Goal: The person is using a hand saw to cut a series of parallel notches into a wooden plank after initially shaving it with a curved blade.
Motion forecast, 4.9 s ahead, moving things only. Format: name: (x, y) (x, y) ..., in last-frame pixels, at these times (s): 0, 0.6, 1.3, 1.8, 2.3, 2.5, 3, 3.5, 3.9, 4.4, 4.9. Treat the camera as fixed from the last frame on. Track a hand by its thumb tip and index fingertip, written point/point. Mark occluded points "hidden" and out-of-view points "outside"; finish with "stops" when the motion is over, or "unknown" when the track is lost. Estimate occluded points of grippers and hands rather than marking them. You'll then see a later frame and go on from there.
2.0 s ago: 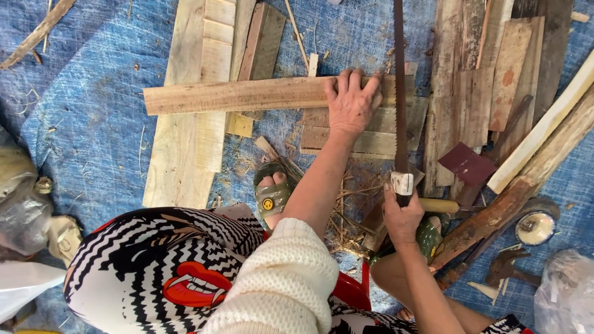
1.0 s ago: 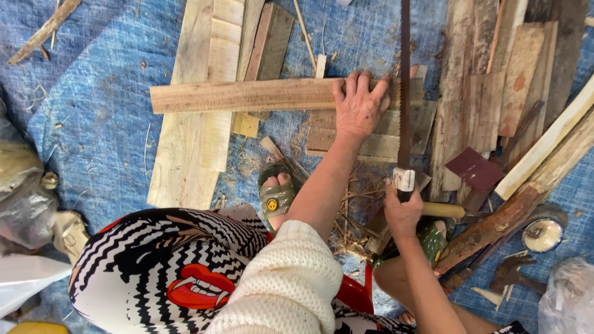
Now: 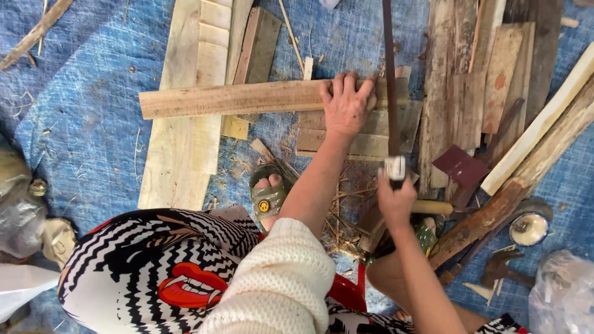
long wooden plank with cross ridges: (275, 96) (277, 99) (275, 96) (273, 94) (275, 94) (275, 93) (273, 98) (271, 94) (272, 92) (287, 91) (289, 100)
hand saw with white and black handle: (391, 80) (389, 74) (409, 118) (401, 135) (402, 137) (401, 137) (393, 127) (391, 103) (392, 93) (502, 103) (482, 92)
left hand: (373, 88)/(369, 80) (372, 91)/(368, 80) (376, 91)/(371, 74) (378, 89)/(371, 74) (379, 89)/(371, 75) (379, 90)/(372, 74) (377, 88)/(371, 72) (373, 83)/(370, 70) (374, 85)/(370, 75) (369, 97)/(360, 72) (368, 110)/(367, 98)
right hand: (380, 173)/(390, 172) (381, 167)/(393, 161) (395, 225)/(404, 211) (393, 240)/(410, 224) (396, 244)/(415, 227) (396, 244)/(415, 227) (389, 229)/(402, 212) (389, 199)/(397, 190) (384, 189)/(389, 188) (456, 181)/(478, 172) (441, 175)/(463, 164)

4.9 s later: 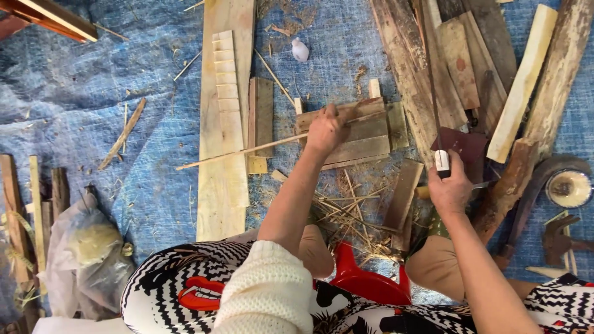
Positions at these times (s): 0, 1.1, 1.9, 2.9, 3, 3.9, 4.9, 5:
hand saw with white and black handle: (432, 85) (368, 103) (364, 106) (365, 105) (365, 105) (363, 99) stops
left hand: (349, 130)/(344, 121) (349, 121)/(348, 96) (341, 114)/(346, 99) stops
right hand: (432, 164)/(449, 149) (391, 181)/(402, 174) (386, 177)/(395, 175) (383, 178)/(395, 169) (384, 177)/(394, 168) (376, 176)/(386, 167) stops

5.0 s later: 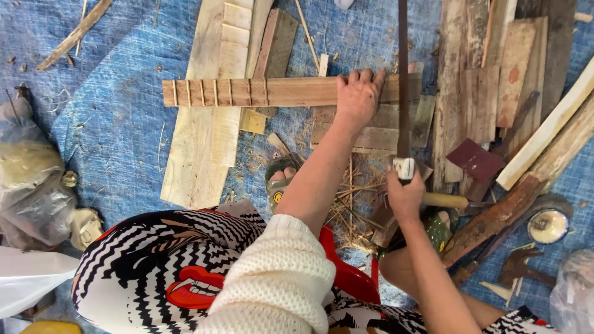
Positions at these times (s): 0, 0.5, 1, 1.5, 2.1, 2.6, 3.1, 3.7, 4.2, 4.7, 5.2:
long wooden plank with cross ridges: (292, 92) (292, 96) (292, 94) (286, 93) (288, 95) (286, 94) (288, 93) (286, 93) (284, 97) (288, 96) (281, 99)
hand saw with white and black handle: (404, 80) (401, 76) (403, 79) (399, 93) (401, 79) (399, 79) (400, 91) (399, 100) (396, 90) (399, 75) (392, 72)
right hand: (388, 170)/(402, 160) (389, 163)/(408, 154) (388, 171)/(404, 161) (383, 182)/(400, 174) (387, 171)/(393, 166) (383, 172)/(394, 165) (381, 182)/(398, 174) (383, 191)/(404, 183) (386, 181)/(402, 174) (387, 166)/(406, 159) (387, 164)/(406, 152)

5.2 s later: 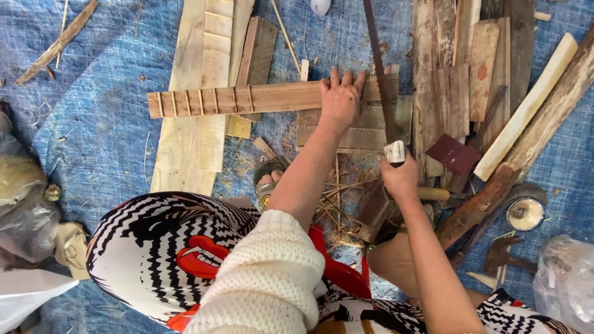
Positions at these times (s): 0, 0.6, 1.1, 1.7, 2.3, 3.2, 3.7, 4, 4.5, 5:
hand saw with white and black handle: (380, 70) (388, 76) (382, 81) (398, 81) (385, 87) (387, 82) (384, 91) (384, 72) (383, 81) (383, 87)
right hand: (378, 157)/(396, 146) (379, 167)/(386, 159) (377, 169)/(384, 160) (384, 171)/(390, 168) (380, 176)/(385, 173) (378, 170)/(384, 162) (379, 179)/(385, 174) (381, 160)/(387, 152) (378, 168)/(386, 165) (377, 176)/(386, 171)

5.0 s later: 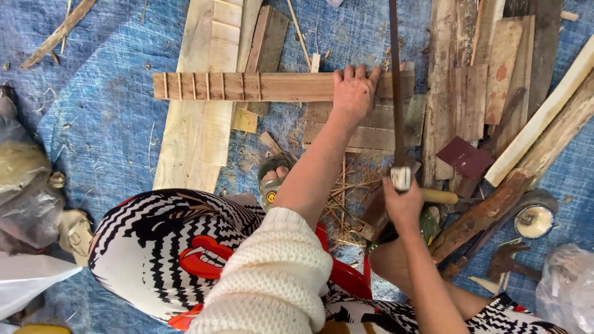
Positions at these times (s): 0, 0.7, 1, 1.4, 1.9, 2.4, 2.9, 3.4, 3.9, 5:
hand saw with white and black handle: (396, 87) (399, 101) (395, 73) (398, 78) (397, 96) (401, 73) (400, 66) (396, 69) (401, 77) (398, 98)
left hand: (368, 90)/(374, 71) (366, 90)/(375, 68) (365, 91)/(375, 65) (364, 93)/(375, 68) (366, 92)/(375, 69) (372, 101)/(380, 68) (378, 97)/(381, 70) (378, 78)/(374, 71) stops
right hand: (385, 178)/(394, 174) (389, 193)/(396, 188) (388, 167)/(394, 159) (388, 171)/(395, 167) (386, 187)/(391, 185) (389, 165)/(395, 157) (386, 160)/(397, 151) (385, 155)/(403, 144) (388, 165)/(395, 166) (387, 184)/(399, 177)

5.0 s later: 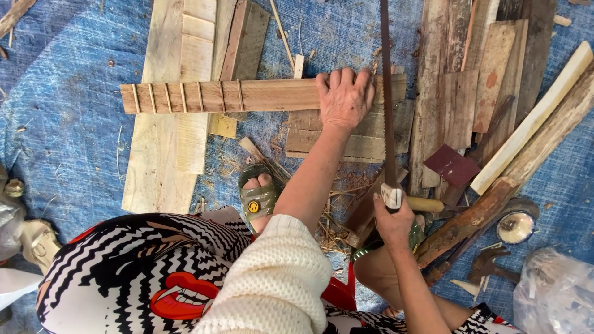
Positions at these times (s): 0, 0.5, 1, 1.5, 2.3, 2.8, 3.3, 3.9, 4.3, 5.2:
hand saw with white and black handle: (388, 104) (388, 106) (388, 109) (387, 106) (388, 86) (387, 105) (389, 111) (388, 110) (387, 74) (389, 111)
right hand: (374, 193)/(387, 186) (376, 199)/(384, 192) (374, 200)/(384, 191) (373, 197)/(381, 191) (371, 182)/(385, 172) (374, 199)/(382, 189) (373, 208)/(382, 200) (374, 206)/(382, 197) (374, 165)/(382, 155) (373, 209)/(384, 195)

